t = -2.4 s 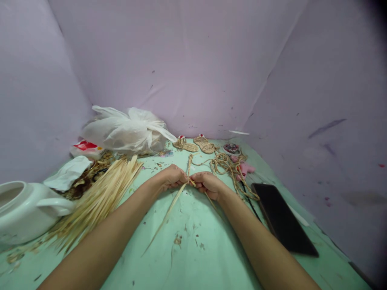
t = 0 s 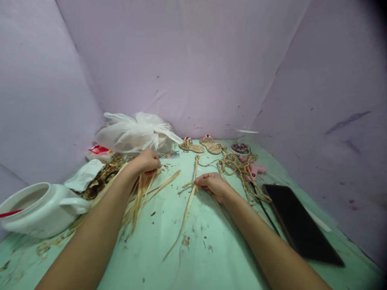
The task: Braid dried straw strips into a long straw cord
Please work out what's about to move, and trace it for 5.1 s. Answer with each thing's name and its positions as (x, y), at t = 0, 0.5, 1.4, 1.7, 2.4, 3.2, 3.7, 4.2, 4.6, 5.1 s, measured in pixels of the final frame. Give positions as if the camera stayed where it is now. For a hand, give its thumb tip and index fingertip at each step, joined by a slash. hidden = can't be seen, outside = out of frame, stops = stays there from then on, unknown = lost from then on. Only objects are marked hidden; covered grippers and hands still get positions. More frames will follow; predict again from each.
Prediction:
dried straw strip: (144, 192) (139, 190) (164, 213) (170, 217) (177, 218) (207, 226) (210, 224) (212, 226) (222, 210) hidden
left hand: (159, 169)/(160, 169) (145, 172)/(146, 173) (186, 187)/(187, 189) (192, 182)/(189, 185) (196, 178)/(191, 181) (199, 182)/(195, 185) (202, 182)/(198, 185) (200, 184)/(195, 185) (197, 184)/(192, 183) (196, 186)/(194, 185)
right hand: (196, 183)/(196, 183) (196, 183)/(196, 184) (196, 183)/(196, 184) (196, 183)/(197, 183) (197, 183)/(197, 184) (198, 183)/(196, 182) (201, 184)/(198, 183) (200, 183)/(200, 184) (199, 184)/(199, 186) (205, 188)/(205, 190)

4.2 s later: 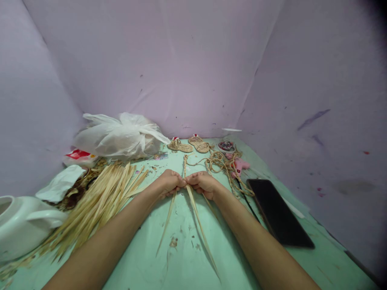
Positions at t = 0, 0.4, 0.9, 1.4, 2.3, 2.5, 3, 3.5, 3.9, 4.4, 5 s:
braided straw cord: (185, 180) (184, 181) (186, 182) (183, 181) (182, 180) (183, 180) (183, 172) (182, 181) (183, 180) (183, 177) (180, 180)
dried straw strip: (199, 226) (209, 209) hidden hidden hidden hidden hidden hidden hidden hidden hidden
left hand: (187, 185)/(182, 185) (185, 184)/(179, 184) (184, 187)/(182, 186) (184, 183)/(178, 182) (181, 184)/(181, 186) (179, 183)/(179, 187) (187, 194)/(186, 195) (183, 186)/(181, 190) (180, 188)/(179, 189) (181, 187)/(175, 184) (181, 188)/(176, 187)
right hand: (187, 183)/(187, 184) (187, 184)/(187, 186) (192, 187)/(192, 190) (187, 188)/(186, 191) (186, 184)/(186, 186) (185, 183)/(186, 186) (186, 183)/(185, 183) (184, 187)/(182, 189) (189, 188)/(188, 190) (182, 194)/(180, 195) (182, 182)/(182, 188)

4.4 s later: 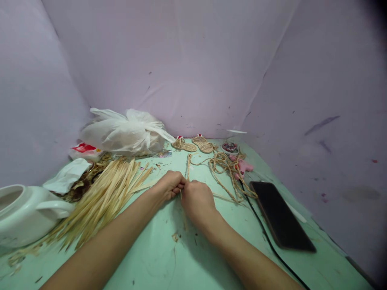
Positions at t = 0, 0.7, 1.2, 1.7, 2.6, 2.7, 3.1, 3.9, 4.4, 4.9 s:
right hand: (186, 192)/(184, 193) (187, 181)/(186, 186) (188, 185)/(189, 187) (190, 186)/(189, 186) (192, 187)/(189, 188) (191, 187)/(188, 189) (196, 189)/(195, 192) (189, 185)/(188, 188) stops

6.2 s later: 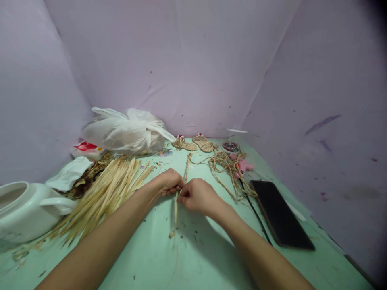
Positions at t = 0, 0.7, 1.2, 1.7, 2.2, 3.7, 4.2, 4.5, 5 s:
dried straw strip: (151, 183) (151, 183) (151, 183) (151, 183) hidden (168, 184) (165, 198) (166, 200) (165, 208)
left hand: (185, 188)/(180, 187) (187, 189)/(184, 191) (184, 188)/(182, 188) (186, 195)/(187, 195) (187, 185)/(189, 187) (170, 183)/(171, 184) (184, 189)/(183, 191) stops
right hand: (183, 195)/(185, 199) (186, 190)/(184, 193) (190, 185)/(192, 190) (189, 186)/(187, 188) (186, 185)/(187, 189) (190, 190)/(189, 190) stops

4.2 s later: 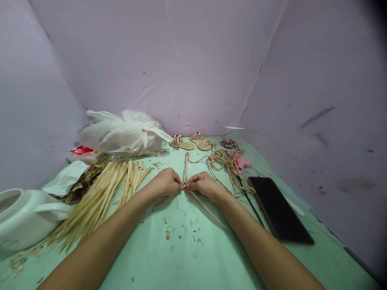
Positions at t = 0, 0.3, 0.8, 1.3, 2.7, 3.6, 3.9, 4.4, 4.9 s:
braided straw cord: (185, 181) (185, 181) (185, 181) (185, 181) (185, 177) (183, 180) (183, 180) (186, 177) (186, 173)
dried straw strip: (160, 200) (161, 201) (161, 209) (163, 204) hidden (157, 206) (156, 218) (153, 241) (173, 253)
left hand: (181, 189)/(181, 191) (180, 189)/(178, 194) (180, 188)/(178, 193) (185, 188)/(183, 193) (182, 189)/(179, 190) (181, 188)/(182, 191) (179, 192)/(183, 192) (186, 189)/(187, 185) (195, 197)/(193, 182)
right hand: (187, 189)/(187, 190) (187, 190)/(187, 190) (187, 189)/(186, 189) (187, 189)/(186, 188) (180, 204)/(176, 203) (184, 184)/(184, 190) (185, 185)/(184, 188) (187, 181)/(187, 182) (188, 186)/(188, 185)

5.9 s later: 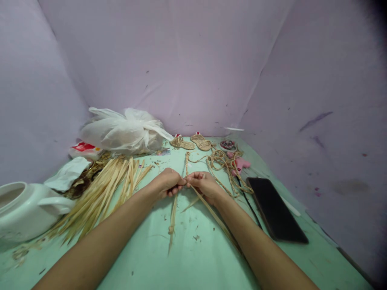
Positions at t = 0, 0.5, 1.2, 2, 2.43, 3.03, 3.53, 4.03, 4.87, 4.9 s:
left hand: (185, 185)/(186, 187) (185, 186)/(186, 186) (183, 187)/(176, 183) (182, 187)/(183, 188) (180, 192)/(180, 193) (188, 180)/(187, 183) (182, 190)/(182, 192) unknown
right hand: (185, 180)/(189, 184) (188, 183)/(190, 186) (189, 192)/(187, 194) (186, 187)/(187, 191) (186, 187)/(183, 187) (185, 182)/(184, 184) (189, 189)/(185, 190) (185, 197)/(186, 197) (184, 188)/(184, 190) (185, 188)/(184, 189)

